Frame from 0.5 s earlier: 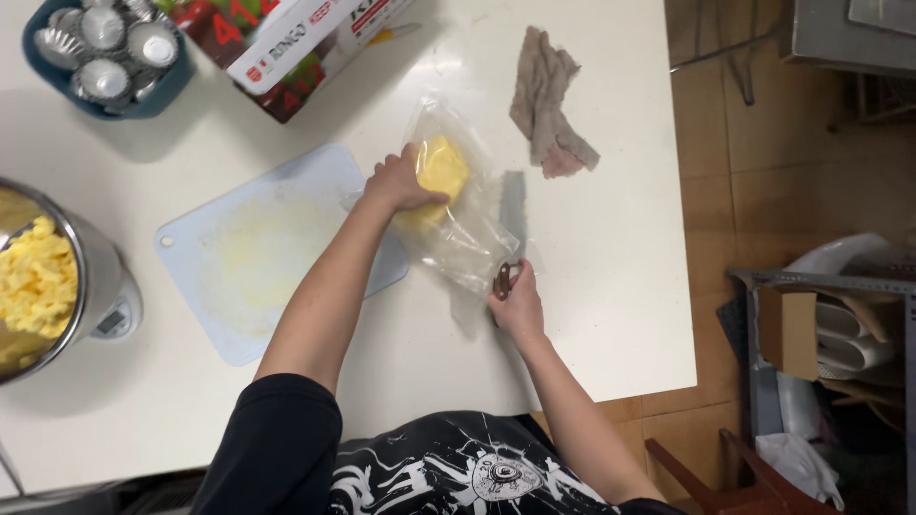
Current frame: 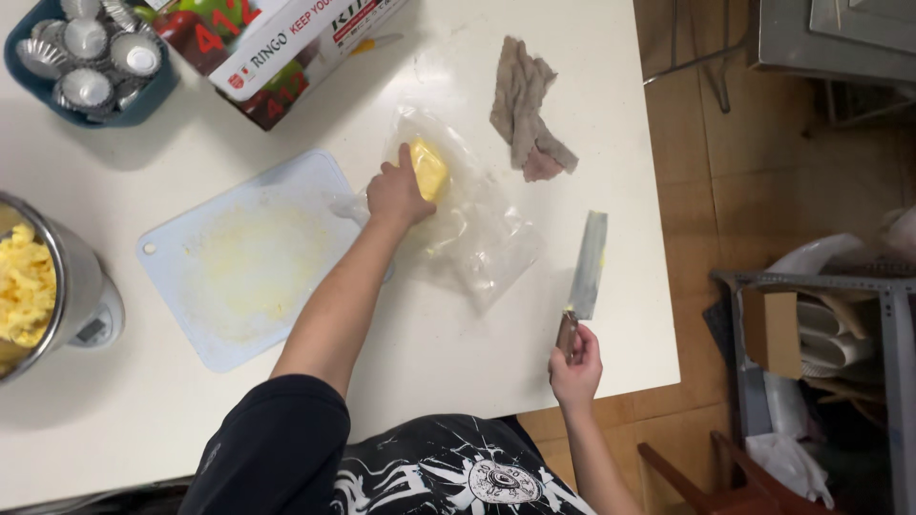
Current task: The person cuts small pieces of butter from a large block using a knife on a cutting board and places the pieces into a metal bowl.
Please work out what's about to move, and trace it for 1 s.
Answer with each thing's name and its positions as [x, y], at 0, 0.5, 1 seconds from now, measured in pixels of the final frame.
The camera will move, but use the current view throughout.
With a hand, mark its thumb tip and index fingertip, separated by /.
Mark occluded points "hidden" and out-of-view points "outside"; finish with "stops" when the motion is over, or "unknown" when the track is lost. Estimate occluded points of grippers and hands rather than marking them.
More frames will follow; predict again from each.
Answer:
kitchen knife with wooden handle: [584, 286] [592, 269] [284, 231]
butter block in clear plastic bag: [441, 197] [424, 258] [427, 321]
left hand: [428, 208]/[401, 139] [417, 276]/[375, 228] [423, 339]/[406, 293]
right hand: [554, 347]/[571, 325] [577, 338]/[583, 303] [334, 261]/[324, 236]

